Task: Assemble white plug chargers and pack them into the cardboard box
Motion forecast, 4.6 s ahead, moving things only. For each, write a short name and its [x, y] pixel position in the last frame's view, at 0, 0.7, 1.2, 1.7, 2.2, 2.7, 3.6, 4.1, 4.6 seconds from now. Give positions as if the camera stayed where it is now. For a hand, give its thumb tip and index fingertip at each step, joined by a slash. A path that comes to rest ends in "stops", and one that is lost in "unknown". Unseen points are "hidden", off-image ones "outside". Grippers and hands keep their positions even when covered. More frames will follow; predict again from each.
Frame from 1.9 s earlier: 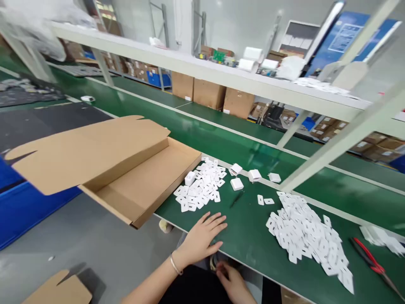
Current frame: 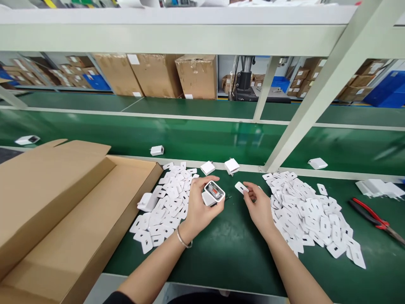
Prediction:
white plug charger: [215, 192] [225, 202] [223, 203] [230, 210] [234, 200] [233, 199] [230, 201] [233, 196] [226, 198]
white slotted cover plate: [241, 187] [227, 201] [228, 203] [229, 214] [230, 209] [231, 205] hidden hidden hidden
left hand: [219, 194]/[214, 181] [229, 208]/[229, 195] [223, 204]/[225, 196] [226, 215]/[229, 205] [226, 206]/[234, 191] [226, 204]/[235, 192] [223, 198]/[233, 195] [223, 199]/[232, 188] [225, 199]/[226, 189]
right hand: [245, 190]/[242, 184] [229, 201]/[230, 197] [232, 202]/[232, 203] [229, 215]/[224, 196] [230, 206]/[230, 187] [230, 202]/[230, 190] [228, 202]/[227, 193] [228, 200]/[232, 189] [226, 205]/[235, 183]

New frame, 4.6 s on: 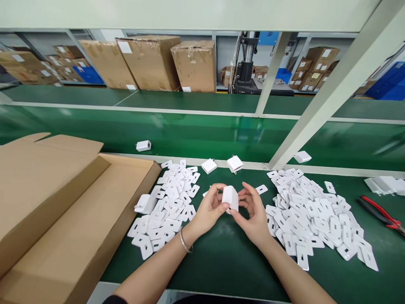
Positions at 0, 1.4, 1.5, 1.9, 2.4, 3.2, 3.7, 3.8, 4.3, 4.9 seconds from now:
white plug charger: [230, 198] [229, 201] [228, 201] [225, 195] [215, 196] [211, 193] stops
white plug charger: [144, 146] [144, 146] [144, 146] [144, 146] [144, 146] [227, 152] [225, 198] [223, 203] [225, 204] [226, 210]
white slotted cover plate: [261, 189] [261, 189] [261, 189] [261, 189] [261, 189] [261, 189] [242, 197] [245, 195] [230, 201] [226, 207]
left hand: [231, 202]/[230, 190] [226, 204]/[239, 198] [225, 202]/[238, 197] [227, 201]/[229, 184] [221, 180]/[220, 166] [233, 163]/[229, 143] [229, 208]/[230, 187] [226, 212]/[230, 190] [232, 212]/[234, 193] [228, 217]/[235, 204]
right hand: [232, 207]/[241, 184] [233, 207]/[232, 192] [230, 209]/[232, 191] [235, 203]/[233, 183] [243, 201]/[237, 191] [242, 197]/[244, 184] [240, 198]/[236, 195] [243, 196]/[239, 189] [241, 201]/[238, 195] [232, 210]/[233, 195]

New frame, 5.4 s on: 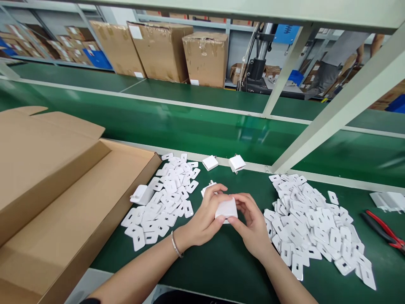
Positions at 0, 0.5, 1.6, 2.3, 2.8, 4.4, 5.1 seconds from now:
white plug charger: [226, 209] [231, 211] [233, 215] [230, 214] [224, 195] [217, 190] [217, 190]
white plug charger: [210, 162] [210, 162] [210, 162] [210, 162] [210, 162] hidden [228, 202]
white slotted cover plate: [228, 220] [237, 225] [236, 223] [234, 224] hidden hidden hidden
white slotted cover plate: hidden hidden hidden hidden hidden [245, 196] [255, 198]
left hand: [225, 217]/[234, 199] [228, 219]/[240, 206] [231, 221]/[241, 206] [225, 220]/[242, 209] [220, 200]/[226, 188] unknown
right hand: [229, 214]/[230, 198] [229, 217]/[233, 202] [239, 217]/[233, 204] [233, 222]/[231, 206] [242, 200]/[243, 184] [247, 196]/[244, 194] [254, 200]/[256, 197]

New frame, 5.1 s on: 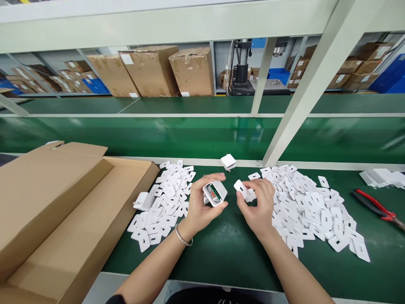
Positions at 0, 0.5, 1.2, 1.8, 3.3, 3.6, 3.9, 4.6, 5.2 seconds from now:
white plug charger: [215, 193] [221, 200] [220, 200] [230, 191] [224, 194] stops
white slotted cover plate: [241, 187] [233, 201] [224, 202] [229, 200] [226, 206] [228, 208] [230, 205] stops
left hand: [227, 201]/[215, 182] [218, 209]/[227, 189] [217, 200]/[227, 193] [221, 204]/[229, 186] [224, 203]/[224, 185] [226, 205]/[226, 186] [225, 202]/[225, 187] [226, 205]/[225, 177] [226, 202]/[225, 186]
right hand: [240, 189]/[242, 186] [234, 202]/[235, 195] [226, 205]/[225, 196] [228, 201]/[233, 181] [226, 209]/[230, 186] [232, 203]/[232, 189] [227, 207]/[230, 188] [228, 203]/[233, 178] [232, 199]/[229, 182]

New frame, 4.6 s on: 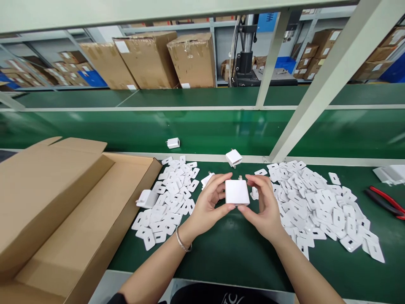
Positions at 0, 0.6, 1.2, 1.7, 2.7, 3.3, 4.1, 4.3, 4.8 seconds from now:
white plug charger: [237, 192] [235, 193] [211, 180] stops
white plug charger: [234, 157] [234, 157] [234, 157] [234, 157] [256, 206] [238, 208] [234, 201] [237, 201] [240, 200]
white slotted cover plate: [254, 193] [254, 191] [254, 190] [243, 191] hidden [259, 179] [236, 203] [239, 207] [243, 213]
left hand: [236, 206]/[234, 175] [235, 203]/[234, 185] [213, 187]/[210, 173] [236, 166]/[234, 153] [253, 196]/[267, 191] [229, 195]/[243, 197] [231, 200]/[241, 192] [234, 206]/[240, 190] [240, 218]/[235, 185]
right hand: [237, 203]/[243, 177] [242, 199]/[237, 181] [253, 191]/[257, 185] [241, 194]/[239, 181] [245, 192]/[242, 189] [259, 185]/[257, 179] [240, 205]/[232, 193] [246, 200]/[237, 185] [250, 208]/[245, 184]

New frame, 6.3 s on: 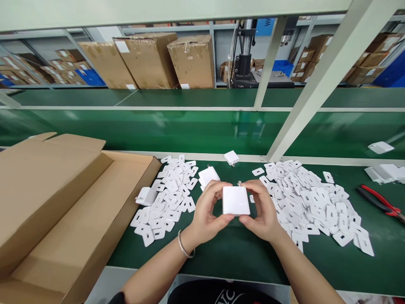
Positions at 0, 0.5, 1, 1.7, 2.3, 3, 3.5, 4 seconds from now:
white plug charger: [235, 200] [214, 177] [210, 174] stops
white plug charger: [231, 157] [231, 157] [231, 157] [231, 162] [252, 144] [235, 209] [233, 209] [228, 211]
white slotted cover plate: [252, 198] [245, 188] [242, 182] [239, 185] [241, 186] [262, 175] [247, 200] [236, 209]
left hand: [233, 214]/[232, 187] [218, 184]/[209, 170] [200, 174]/[196, 164] [251, 161]/[234, 155] [265, 156]/[258, 144] [244, 213]/[258, 206] [237, 216]/[241, 204] [229, 207]/[234, 203]
right hand: [237, 215]/[240, 186] [244, 184]/[248, 165] [248, 187]/[242, 182] [245, 188]/[242, 184] [246, 189]/[243, 185] [262, 176]/[259, 173] [247, 206]/[243, 199] [239, 204]/[233, 190]

